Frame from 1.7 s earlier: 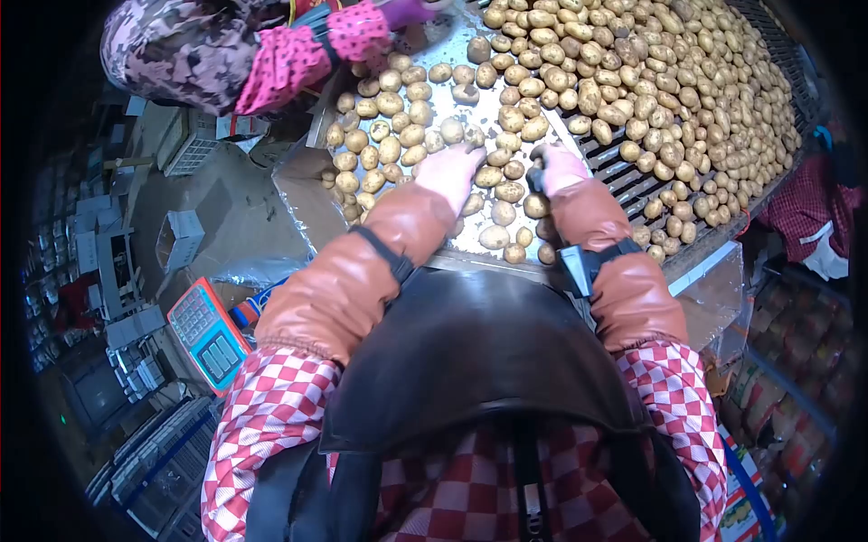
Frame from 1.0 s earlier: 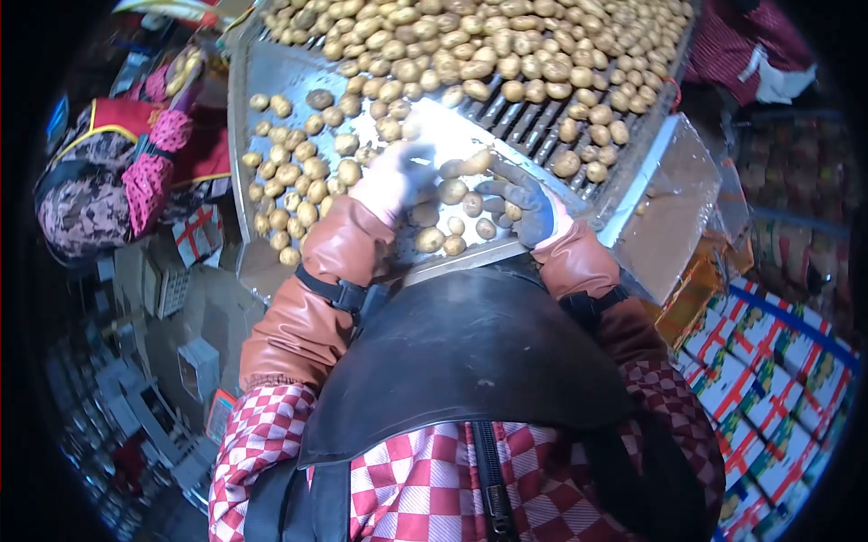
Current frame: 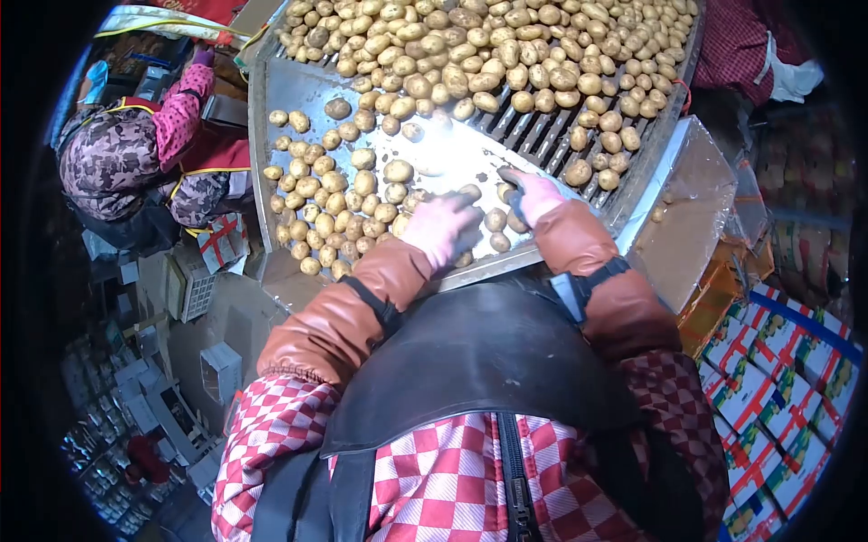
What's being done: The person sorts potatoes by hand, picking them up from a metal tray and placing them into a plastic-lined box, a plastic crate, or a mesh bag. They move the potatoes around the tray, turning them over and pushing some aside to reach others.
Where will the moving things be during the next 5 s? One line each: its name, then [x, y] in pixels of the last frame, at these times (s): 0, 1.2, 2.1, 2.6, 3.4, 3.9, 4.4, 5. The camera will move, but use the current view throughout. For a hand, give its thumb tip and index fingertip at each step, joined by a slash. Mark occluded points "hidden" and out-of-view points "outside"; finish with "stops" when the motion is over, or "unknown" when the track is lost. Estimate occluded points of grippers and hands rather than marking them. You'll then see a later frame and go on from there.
small yellow potato: hidden [593, 227] [683, 307] hidden hidden hidden hidden hidden
yellow potato: [506, 191] [602, 189] hidden hidden hidden hidden hidden hidden
left hand: [474, 226]/[476, 208] [396, 157]/[375, 143] [476, 218]/[483, 178] [480, 214]/[486, 180] [405, 236]/[397, 209] [369, 255]/[348, 243] [373, 177]/[356, 154] [369, 225]/[363, 211]
right hand: [519, 197]/[506, 172] [619, 196]/[578, 182] [702, 284]/[692, 279] [687, 328]/[685, 322] [572, 197]/[547, 203] [508, 194]/[516, 181] [450, 72]/[449, 61] [438, 171]/[428, 144]

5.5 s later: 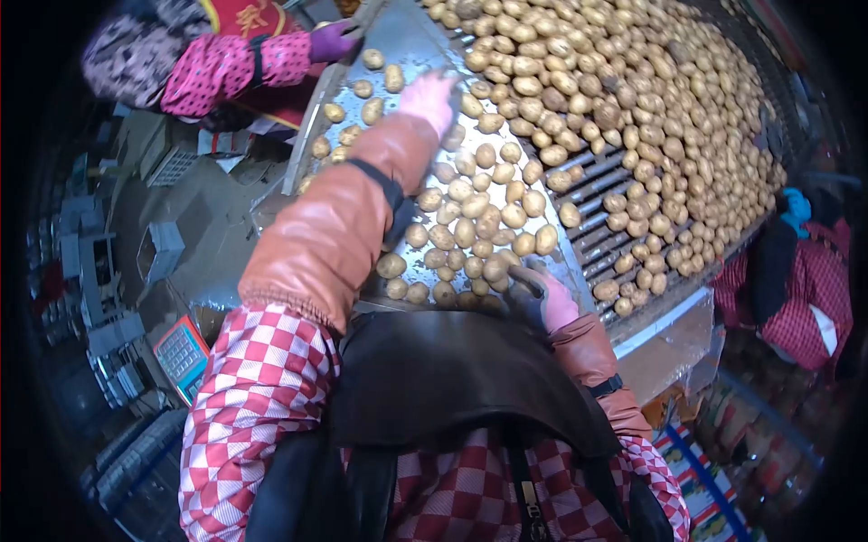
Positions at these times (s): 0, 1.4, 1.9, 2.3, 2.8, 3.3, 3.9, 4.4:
dark brown potato: hidden [541, 326] [610, 368] hidden hidden hidden hidden hidden
tan potato: hidden [516, 221] [631, 349] hidden hidden hidden hidden hidden
spotted yellow potato: hidden hidden hidden hidden hidden hidden [507, 231] [557, 278]
left hand: [460, 97]/[462, 80] [526, 234]/[527, 223] [490, 299]/[519, 279] [495, 184]/[507, 150] [403, 268]/[413, 254] [405, 282]/[410, 269] [380, 203]/[375, 174] [501, 254]/[508, 224]
right hand: [520, 291]/[523, 266] [560, 304]/[533, 290] [642, 363]/[638, 348] [661, 411]/[658, 394] [614, 321]/[601, 313] [495, 226]/[483, 207] [527, 224]/[508, 212] [582, 280]/[565, 259]

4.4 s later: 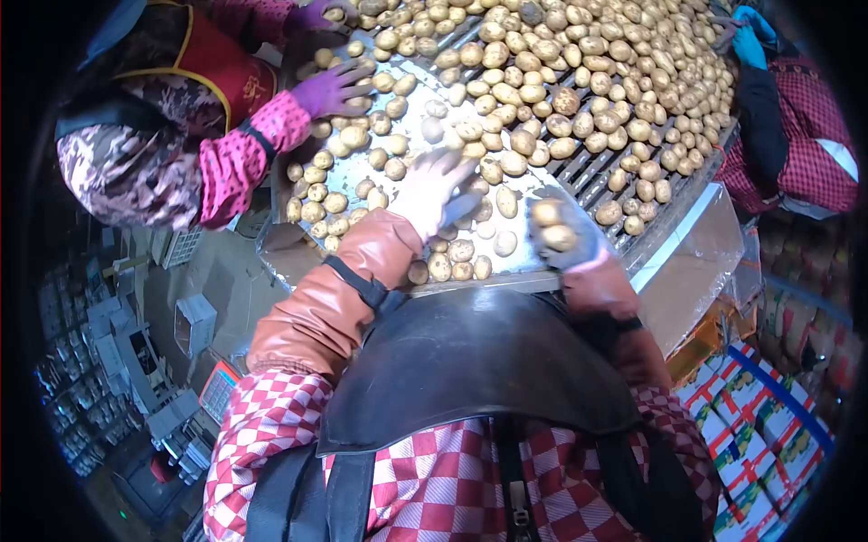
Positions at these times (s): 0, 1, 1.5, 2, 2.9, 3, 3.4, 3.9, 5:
blemished potato: [566, 100] [566, 100] [593, 106] [732, 261] hidden hidden hidden hidden hidden
yellow potato: hidden hidden hidden hidden [570, 134] [558, 146] [668, 254] hidden hidden
left hand: [478, 205]/[477, 176] [440, 238]/[437, 205] [479, 233]/[477, 190] [497, 225]/[507, 206] [438, 258]/[438, 239] [437, 258]/[435, 239] [403, 216]/[392, 193] [402, 229]/[396, 212] [371, 183]/[366, 170]
right hand: [571, 206]/[549, 192] [573, 128]/[567, 117] [603, 115]/[600, 86] [751, 259]/[737, 247] [594, 140]/[577, 115] [583, 149]/[569, 129] [677, 240]/[675, 224] [612, 245]/[608, 244] [556, 211]/[563, 201]

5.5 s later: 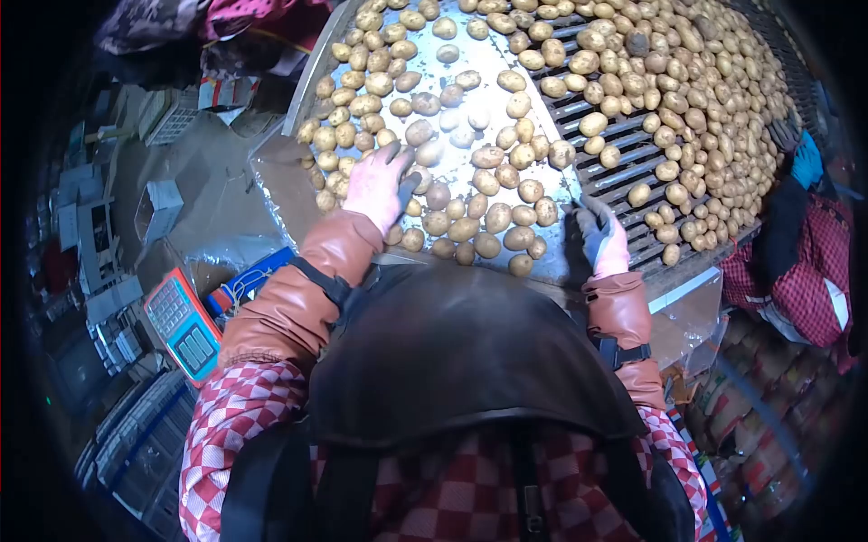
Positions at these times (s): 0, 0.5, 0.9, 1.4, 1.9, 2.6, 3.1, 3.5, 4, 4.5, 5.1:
oval yellow potato: hidden hidden hidden hidden hidden hidden [561, 241] [576, 270] [562, 277] [576, 294] [625, 369]
large scarred potato: hidden hidden hidden [539, 207] [539, 207] [539, 207] [539, 207] [539, 207] [539, 207] [563, 256] hidden
left hand: [419, 178]/[415, 151] [404, 198]/[393, 180] [434, 98]/[416, 68] [366, 163]/[366, 149] [413, 140]/[406, 125] [433, 130]/[445, 107] [536, 155]/[538, 151] [434, 178]/[440, 158] [491, 228]/[491, 203] [514, 164]/[503, 138] [494, 210]/[510, 177]
right hand: [584, 211]/[585, 198] [519, 174]/[526, 133] [542, 194]/[544, 168] [553, 248]/[561, 244] [510, 242]/[506, 227] [666, 316]/[674, 310] [588, 242]/[574, 217] [599, 253]/[579, 243] [570, 251]/[551, 240] [595, 276]/[575, 244] [652, 388]/[646, 359]

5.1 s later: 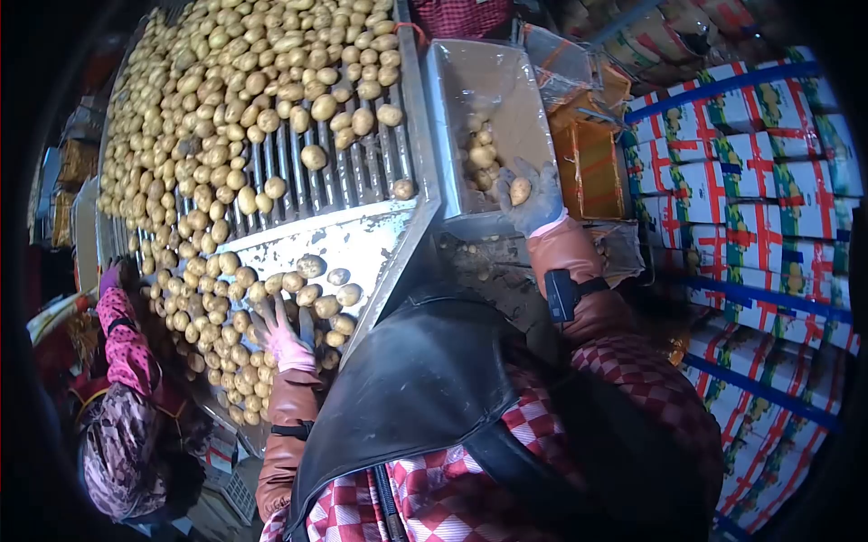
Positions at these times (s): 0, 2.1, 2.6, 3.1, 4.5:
left hand: [308, 311]/[281, 293] [322, 265]/[303, 250] [381, 243]/[374, 219] [319, 245]/[314, 222] [313, 261]/[309, 253]
right hand: [552, 159]/[517, 159] [549, 292]/[533, 285] [604, 335]/[592, 334] [571, 255]/[572, 258] [587, 254]/[590, 255]

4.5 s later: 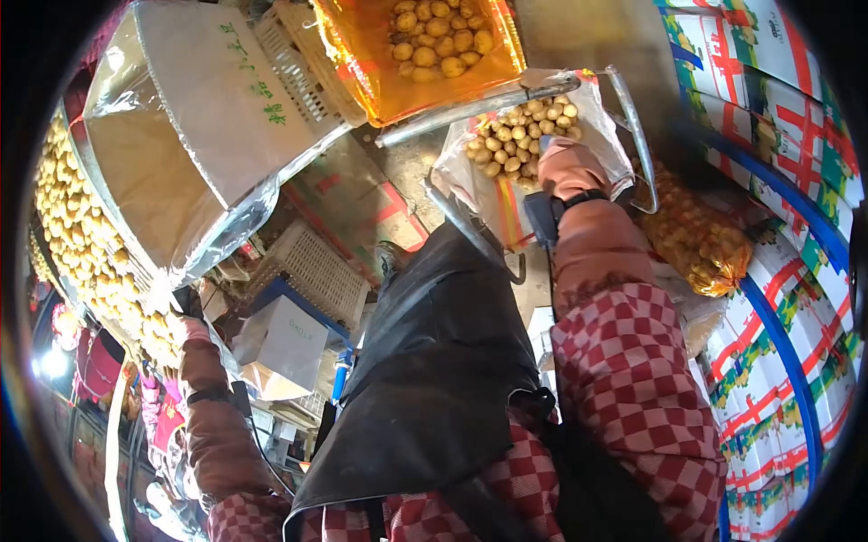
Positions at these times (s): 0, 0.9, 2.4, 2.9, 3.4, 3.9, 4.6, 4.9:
oval yellow potato: hidden [413, 276] [141, 289] [174, 70] hidden hidden hidden hidden
left hand: [190, 292]/[186, 287] [194, 276]/[174, 273] [203, 316]/[179, 305] [203, 315]/[179, 305] [203, 332]/[181, 317] [226, 390]/[220, 386] [234, 384]/[227, 380] [223, 387]/[215, 385]
right hand: [544, 123]/[554, 122] [429, 265]/[402, 249] [136, 291]/[128, 270] [150, 37]/[164, 57] [122, 248]/[137, 229] [185, 322]/[188, 311] [188, 346]/[187, 349] [170, 371]/[167, 358]

